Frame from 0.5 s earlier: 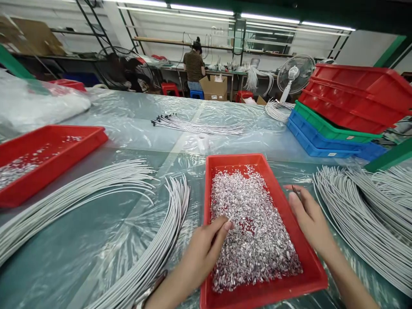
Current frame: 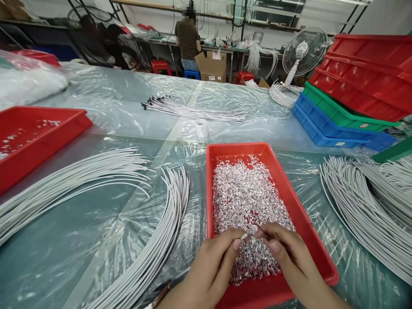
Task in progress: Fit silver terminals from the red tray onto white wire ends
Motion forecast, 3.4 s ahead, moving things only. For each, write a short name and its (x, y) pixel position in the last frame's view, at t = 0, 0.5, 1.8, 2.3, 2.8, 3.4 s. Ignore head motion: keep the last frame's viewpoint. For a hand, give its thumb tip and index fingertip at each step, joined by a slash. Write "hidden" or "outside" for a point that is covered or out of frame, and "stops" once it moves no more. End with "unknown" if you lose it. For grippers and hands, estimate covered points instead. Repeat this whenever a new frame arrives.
small dark snips: (270, 238) (277, 247) (260, 256) stops
single white wire: (180, 276) (184, 268) (187, 261) (188, 262) stops
left hand: (239, 242)/(251, 247) (241, 247)/(251, 255) (244, 254)/(256, 255) (242, 258)/(253, 259) (244, 252)/(254, 255) (245, 259)/(256, 257)
right hand: (266, 240)/(256, 235) (265, 254)/(258, 232) (259, 267)/(252, 242) (257, 268)/(250, 241) (255, 265)/(248, 240) (257, 269)/(248, 242)

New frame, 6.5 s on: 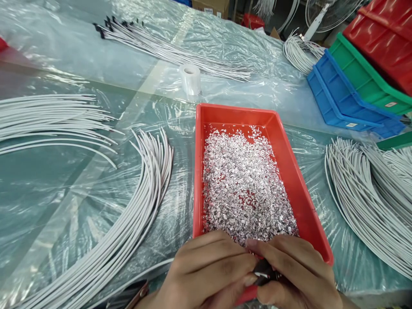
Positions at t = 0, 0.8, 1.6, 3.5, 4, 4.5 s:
small dark snips: (266, 272) (261, 272) (263, 276) outside outside outside
single white wire: hidden (154, 265) (156, 273) hidden hidden (134, 284)
right hand: (261, 301)/(251, 246) (258, 295)/(241, 240) (257, 302)/(242, 245) outside/(243, 272) outside/(243, 294) outside/(261, 275)

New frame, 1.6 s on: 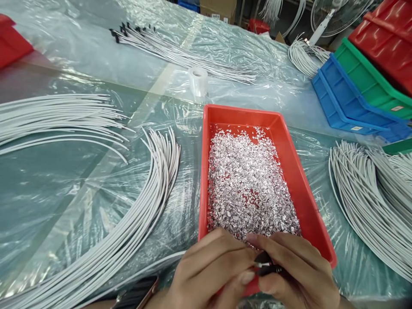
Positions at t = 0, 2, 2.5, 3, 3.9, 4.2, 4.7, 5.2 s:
small dark snips: (268, 264) (270, 300) outside (286, 294) (292, 266) (293, 258) (290, 244) (291, 243)
single white wire: (169, 257) hidden hidden (150, 264) (164, 269) (168, 263) (170, 259) (172, 260)
right hand: (263, 286)/(248, 237) outside/(250, 258) outside/(250, 279) outside/(266, 263) (257, 259)/(259, 261) (257, 262)/(265, 264) (257, 258)/(262, 258) (257, 259)/(265, 261)

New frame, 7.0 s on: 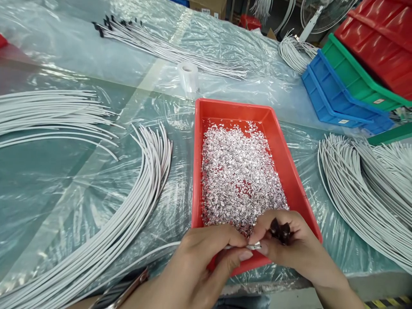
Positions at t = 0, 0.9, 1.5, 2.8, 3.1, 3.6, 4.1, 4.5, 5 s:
small dark snips: (281, 232) (280, 212) (290, 236) (291, 250) (295, 249) (300, 264) (292, 259) (284, 248) (286, 244)
single white wire: (165, 246) (162, 253) (162, 255) (163, 253) (164, 253) (164, 254) (161, 256) stops
left hand: (242, 246)/(248, 257) (247, 251)/(257, 264) (250, 260)/(261, 263) (258, 267)/(262, 275) (258, 269)/(264, 274) (258, 270)/(259, 277) (253, 257)/(258, 282) (249, 246)/(255, 274) (244, 242)/(250, 266)
right hand: (252, 244)/(252, 247) (256, 209)/(259, 218) (260, 247)/(256, 245) (265, 254)/(259, 260) (266, 255)/(259, 260) (264, 270)/(257, 272) (262, 256)/(258, 255) (254, 250)/(254, 244) (257, 241)/(252, 233)

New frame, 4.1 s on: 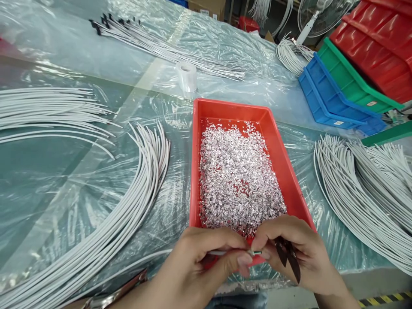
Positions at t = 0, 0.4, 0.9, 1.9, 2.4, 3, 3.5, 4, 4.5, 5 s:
small dark snips: (288, 255) (280, 244) (282, 240) (280, 250) (281, 249) (280, 244) (277, 237) (277, 238) (280, 242) (266, 240)
single white wire: (158, 253) (159, 251) (157, 252) (160, 250) (162, 249) (163, 249) (159, 252) (160, 252) (156, 255) (137, 271)
left hand: (250, 254)/(254, 278) (246, 243)/(251, 270) (241, 239)/(247, 263) (246, 242)/(261, 261) (245, 240)/(255, 264) (245, 238)/(247, 270) (245, 237)/(246, 270) (247, 236)/(247, 267) (245, 239)/(247, 265) (238, 227)/(234, 265)
right hand: (258, 253)/(254, 251) (251, 247)/(251, 241) (254, 238)/(249, 229) (257, 242)/(252, 247) (254, 242)/(251, 250) (255, 237)/(253, 242) (248, 239)/(251, 238) (249, 236)/(257, 242) (252, 235)/(257, 246) (256, 263)/(252, 223)

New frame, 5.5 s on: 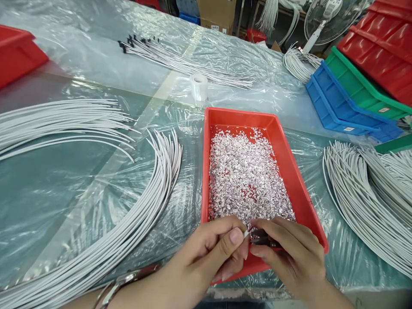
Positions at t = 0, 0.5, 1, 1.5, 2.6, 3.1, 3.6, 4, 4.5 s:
small dark snips: (263, 238) (263, 238) (263, 239) (266, 240) (292, 227) (285, 221) (279, 216) (281, 215) (276, 219)
single white wire: (154, 261) (159, 259) (163, 258) (170, 254) (157, 270) outside hidden hidden hidden
left hand: (245, 229)/(242, 268) (245, 234)/(241, 270) (245, 233)/(238, 268) (248, 239)/(241, 269) (252, 247)/(251, 272) (180, 274)/(182, 272) unknown
right hand: (259, 249)/(254, 227) (259, 247)/(255, 228) (258, 244)/(255, 229) (259, 242)/(258, 234) (273, 221)/(276, 210) unknown

